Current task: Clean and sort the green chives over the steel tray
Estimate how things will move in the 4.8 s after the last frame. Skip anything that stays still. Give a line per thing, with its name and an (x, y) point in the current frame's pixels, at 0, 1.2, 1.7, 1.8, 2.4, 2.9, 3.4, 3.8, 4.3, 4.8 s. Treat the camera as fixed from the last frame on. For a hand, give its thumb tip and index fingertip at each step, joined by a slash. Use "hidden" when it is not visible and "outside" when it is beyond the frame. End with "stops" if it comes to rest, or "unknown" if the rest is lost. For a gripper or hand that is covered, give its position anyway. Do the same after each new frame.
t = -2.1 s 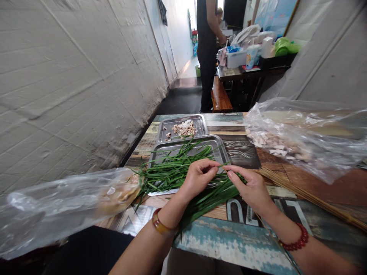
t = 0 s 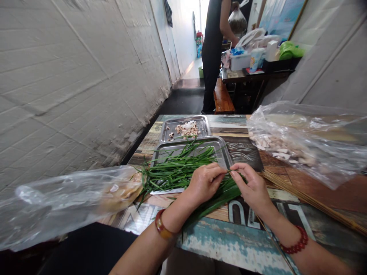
single green chive: hidden hidden hidden (199, 163) (214, 167) (217, 170) stops
left hand: (225, 176)/(230, 177) (204, 164)/(207, 165) (204, 163)/(204, 167) (203, 162)/(204, 165) (212, 167)/(218, 167) (220, 169)/(221, 173) (220, 170)/(223, 172) stops
right hand: (233, 172)/(231, 170) (227, 181)/(227, 184) (226, 180)/(227, 183) (226, 180)/(227, 182) (228, 176)/(225, 174) (228, 175)/(224, 173) (228, 176)/(223, 172) (228, 175)/(223, 172) (228, 176)/(223, 172) (229, 174)/(229, 157)

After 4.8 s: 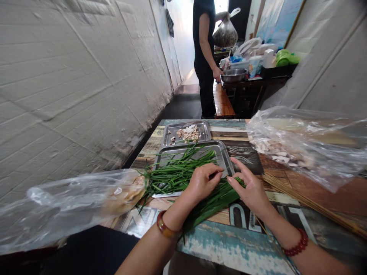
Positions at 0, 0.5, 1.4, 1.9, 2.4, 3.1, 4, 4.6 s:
bunch of green chives: (215, 202) (215, 202) (216, 204) (214, 202) (212, 204) (208, 202) (206, 207) (206, 205)
left hand: (221, 174)/(225, 173) (221, 174)/(225, 172) (224, 183)/(228, 189) (220, 180)/(225, 182) (201, 160)/(205, 163) (202, 162)/(202, 160) (200, 160)/(201, 164) (198, 159)/(199, 159)
right hand: (229, 177)/(229, 160) (229, 178)/(227, 170) (229, 178)/(228, 173) (230, 177)/(228, 178) (227, 179)/(227, 166) stops

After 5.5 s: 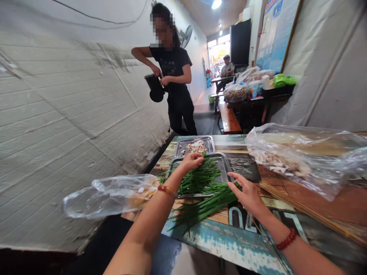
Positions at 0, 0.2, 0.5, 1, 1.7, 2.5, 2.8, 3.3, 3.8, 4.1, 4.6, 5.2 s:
bunch of green chives: (209, 205) (209, 205) (210, 205) (209, 205) (209, 206) (219, 196) (221, 197) stops
single green chive: (202, 157) (200, 158) (200, 160) (200, 158) (197, 156) (217, 172) (223, 175) stops
left hand: (202, 159)/(203, 158) (199, 158)/(201, 158) (201, 162)/(201, 163) (199, 158)/(201, 160) (202, 146)/(201, 148) (219, 172)/(221, 173) (225, 175)/(228, 175) (225, 176)/(227, 180) (226, 175)/(227, 177) (226, 175)/(228, 177) (224, 176)/(228, 177) (224, 178)/(227, 180)
right hand: (229, 182)/(227, 176) (229, 182)/(227, 176) (229, 182)/(228, 176) (230, 182)/(228, 176) (229, 182)/(227, 176) (231, 180)/(228, 178) (232, 179)/(229, 178) (231, 181)/(228, 180) (232, 180)/(228, 179) (232, 181)/(228, 178) (232, 180)/(227, 178) (232, 180)/(232, 169)

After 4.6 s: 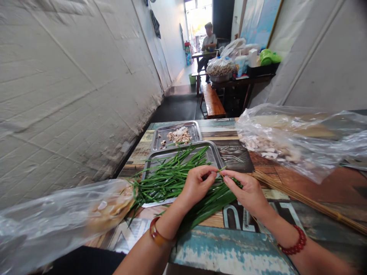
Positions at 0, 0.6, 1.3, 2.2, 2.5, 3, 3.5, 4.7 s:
single green chive: (214, 173) (215, 172) (222, 180) hidden hidden hidden hidden hidden
single green chive: hidden hidden hidden hidden hidden (197, 152) (195, 153) (196, 164)
left hand: (216, 173)/(220, 173) (215, 175)/(219, 176) (222, 182)/(224, 187) (198, 148)/(197, 152) (199, 152)/(199, 152) (199, 153)/(200, 153) (198, 152)/(200, 153) (199, 158)/(211, 161)
right hand: (226, 177)/(219, 174) (225, 177)/(224, 162) (226, 177)/(228, 178) (226, 174)/(225, 180) stops

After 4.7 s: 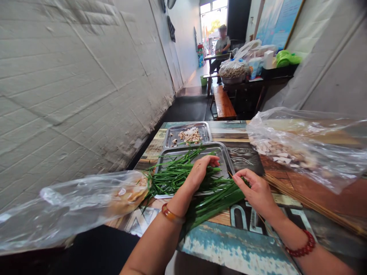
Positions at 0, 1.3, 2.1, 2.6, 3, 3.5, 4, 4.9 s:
bunch of green chives: (216, 203) (218, 202) (217, 202) (217, 202) (218, 203) (216, 206) (227, 214) (215, 208)
single green chive: (206, 163) (215, 169) (221, 172) (224, 174) (227, 178) hidden hidden hidden
left hand: (210, 157)/(221, 161) (218, 170)/(221, 172) (225, 173)/(227, 176) (225, 174)/(229, 176) (227, 178)/(231, 181) (223, 183)/(224, 186) (208, 161)/(212, 161) (202, 160)/(202, 161)
right hand: (235, 176)/(235, 181) (235, 177)/(235, 181) (234, 177)/(229, 176) (234, 177)/(230, 176) (236, 175)/(234, 165) (233, 178)/(234, 182) (242, 193)/(241, 192) (233, 178)/(233, 182)

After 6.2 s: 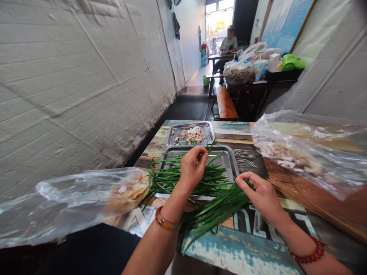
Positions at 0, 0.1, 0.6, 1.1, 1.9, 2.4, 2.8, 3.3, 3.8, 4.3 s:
single green chive: (201, 158) (201, 156) (204, 161) (205, 159) (209, 161) (219, 168) (223, 171) (226, 173) stops
left hand: (205, 154)/(207, 154) (204, 153)/(208, 150) (209, 161)/(215, 166) (216, 162)/(221, 159) (216, 161)/(219, 166) (225, 169)/(226, 168) (229, 169)/(229, 177) (232, 174)/(234, 177) (232, 175)/(235, 175) (230, 174)/(235, 174)
right hand: (238, 179)/(237, 183) (238, 179)/(237, 183) (238, 179)/(237, 183) (238, 179)/(237, 184) (238, 179)/(237, 183) (239, 179)/(234, 178) stops

